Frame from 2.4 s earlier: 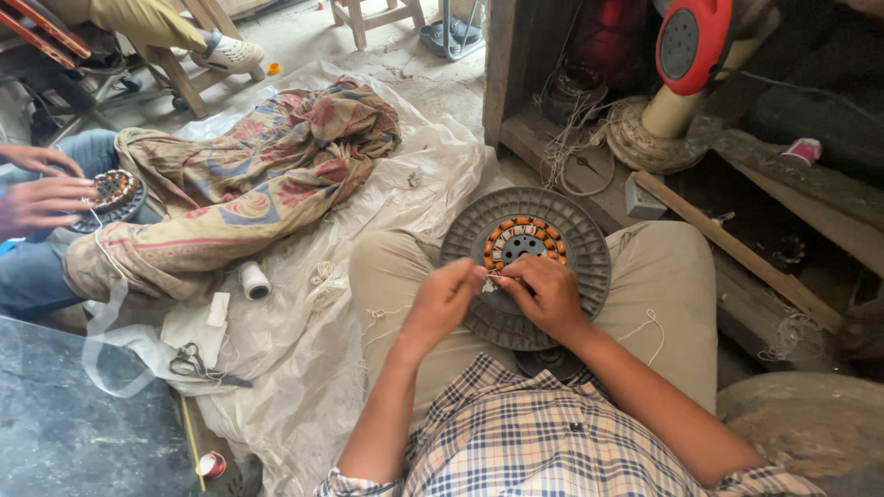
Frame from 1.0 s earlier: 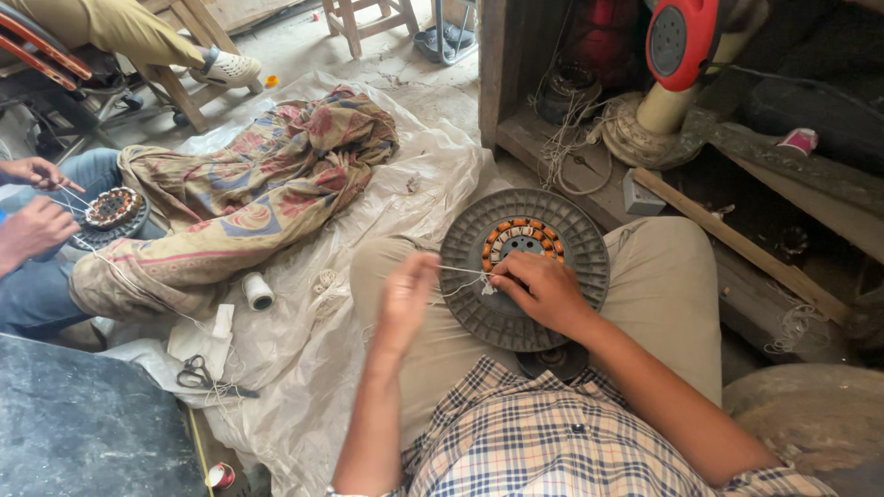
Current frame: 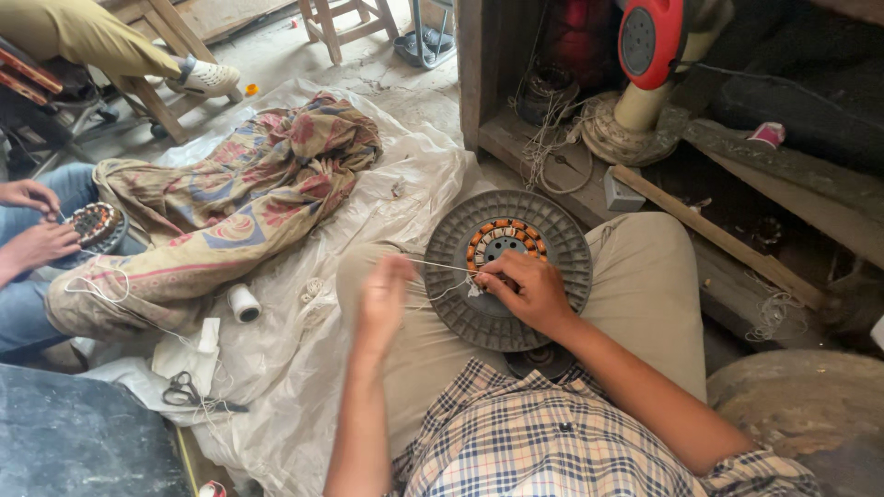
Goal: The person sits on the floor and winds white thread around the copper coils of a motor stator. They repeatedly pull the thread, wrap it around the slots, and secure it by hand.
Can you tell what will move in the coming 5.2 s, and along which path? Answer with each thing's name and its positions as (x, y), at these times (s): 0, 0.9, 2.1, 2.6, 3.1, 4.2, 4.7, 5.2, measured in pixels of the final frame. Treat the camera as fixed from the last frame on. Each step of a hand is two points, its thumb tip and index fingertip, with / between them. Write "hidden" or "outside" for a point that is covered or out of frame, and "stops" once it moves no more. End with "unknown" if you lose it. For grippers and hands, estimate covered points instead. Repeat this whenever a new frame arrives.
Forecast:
white thread: (445, 269) (425, 300) (482, 257) stops
left hand: (398, 262)/(407, 271) (334, 294)/(315, 297) (475, 265)/(472, 251) (476, 269)/(472, 250) stops
right hand: (482, 279)/(484, 275) (495, 266)/(492, 256) (496, 273)/(490, 248) (492, 275)/(487, 248) (492, 274)/(487, 249) (492, 273)/(489, 249) stops

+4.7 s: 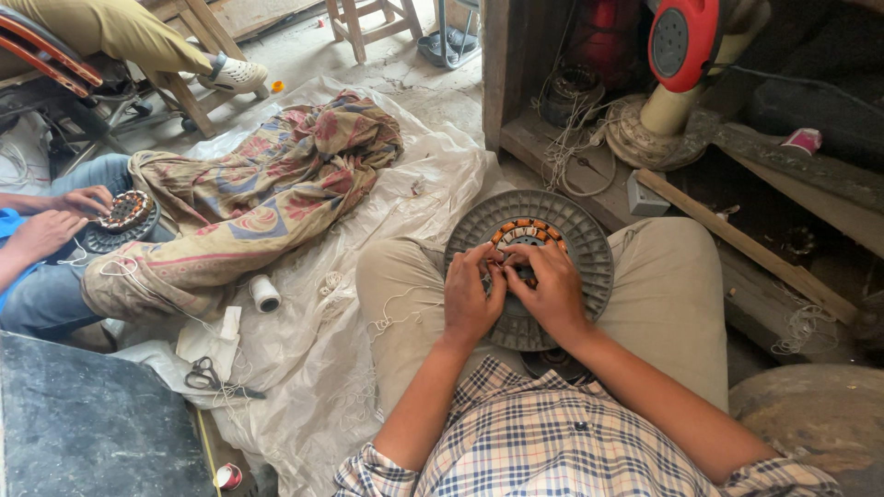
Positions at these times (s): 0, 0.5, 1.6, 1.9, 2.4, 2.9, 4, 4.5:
white thread: (499, 258) (503, 260) (498, 256) (504, 256) (504, 256) (506, 264) (500, 276) (498, 269)
left hand: (497, 268)/(490, 244) (500, 270)/(488, 245) (497, 267)/(486, 249) (501, 272)/(492, 247) (502, 272)/(493, 250) (506, 276)/(496, 252) (497, 274)/(485, 275) (488, 269)/(477, 272)

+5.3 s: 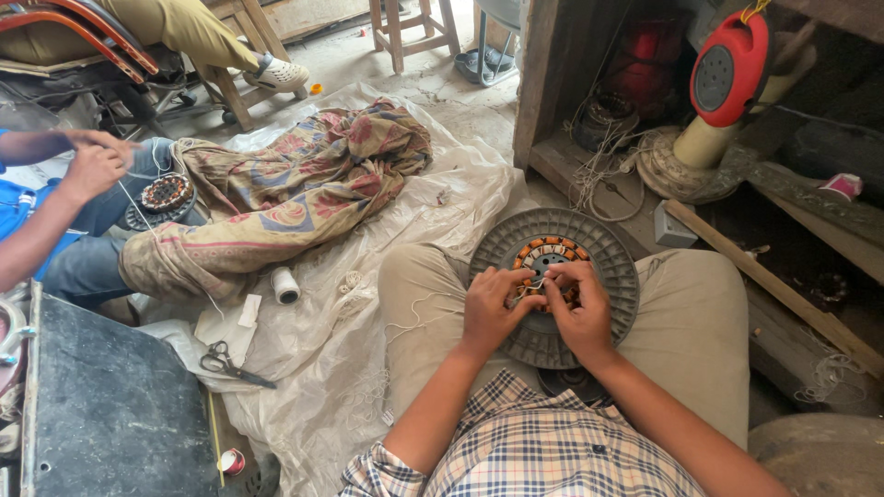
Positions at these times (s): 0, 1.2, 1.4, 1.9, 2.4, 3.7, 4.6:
white thread: (535, 287) (508, 281) stops
left hand: (543, 301)/(528, 276) (513, 278)/(507, 278) (511, 276)/(505, 276) (504, 274)/(500, 275) (502, 272)/(497, 274) (479, 264)/(478, 265) (480, 262)/(480, 265)
right hand: (546, 282)/(551, 268) (523, 291)/(530, 284) (524, 291)/(531, 287) (522, 295)/(539, 301) (538, 290)/(544, 309) (552, 284)/(558, 313) (550, 282)/(553, 313)

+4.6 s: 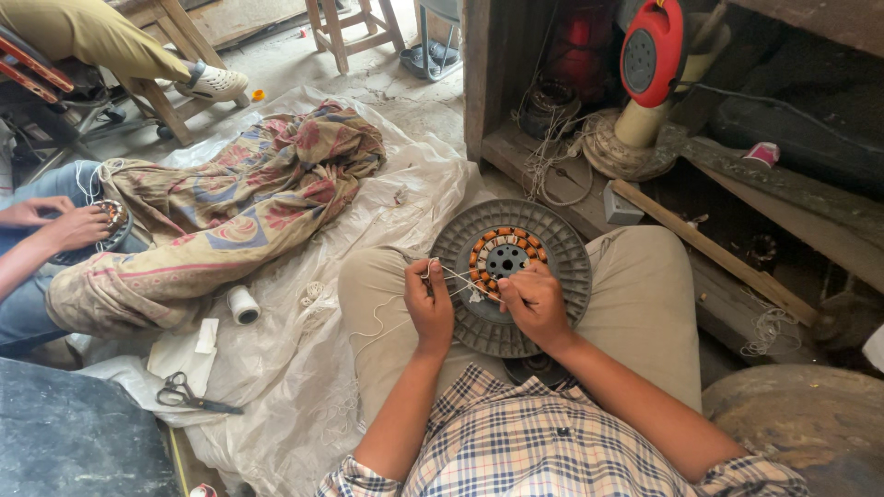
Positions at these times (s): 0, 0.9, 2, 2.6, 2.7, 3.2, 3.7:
right hand: (502, 279)/(509, 308) (487, 288)/(509, 299) (483, 292)/(507, 303) stops

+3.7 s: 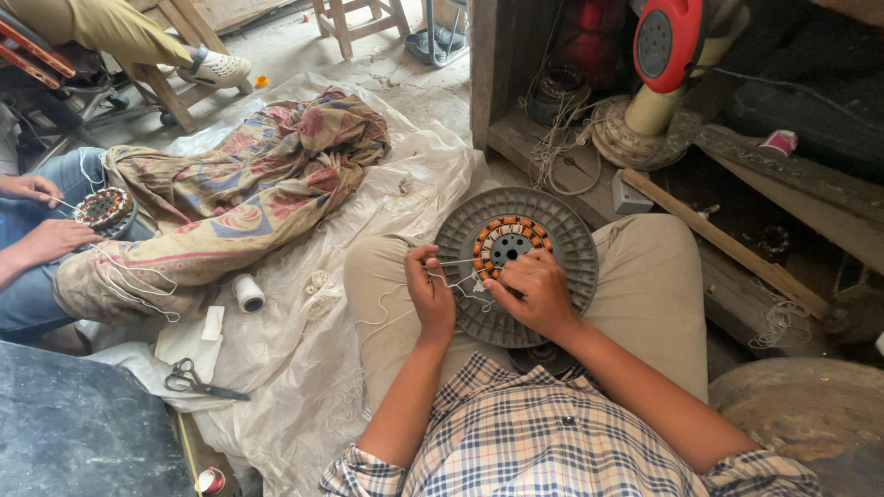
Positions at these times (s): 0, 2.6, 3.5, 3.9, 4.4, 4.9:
white thread: (456, 276) (434, 297) (397, 304) (469, 295) (373, 288) (415, 308)
left hand: (433, 257)/(437, 251) outside/(695, 483) (504, 302)/(499, 292) (463, 327)/(456, 321) (196, 314)/(201, 308) (370, 277)/(353, 272)
right hand: (487, 283)/(509, 292) (482, 287)/(498, 292) (525, 257)/(513, 249) (491, 279)/(485, 266) (510, 261)/(508, 259) (483, 308)/(486, 304)

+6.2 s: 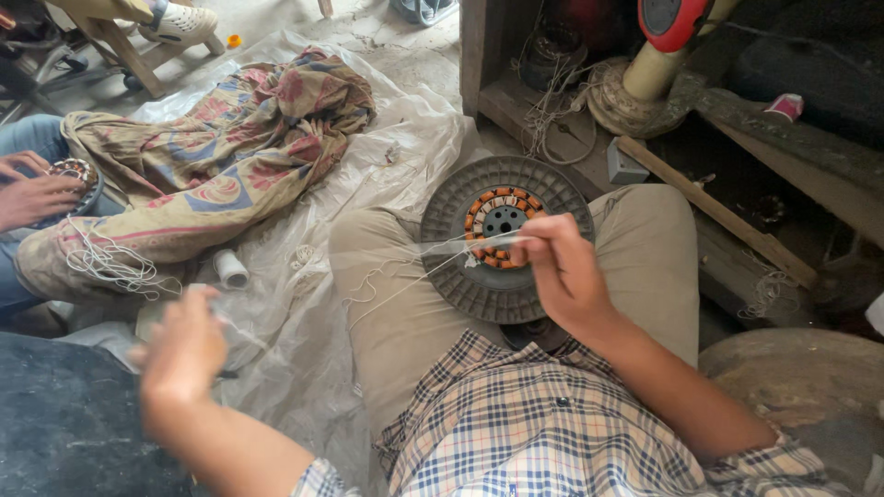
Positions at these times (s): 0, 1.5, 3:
white thread: (394, 261) (358, 344) (291, 267)
left hand: (215, 308)/(216, 287) (125, 415)/(132, 388) (156, 320)/(138, 309)
right hand: (524, 241)/(514, 240) (497, 248)/(495, 226) (499, 236)/(513, 238)

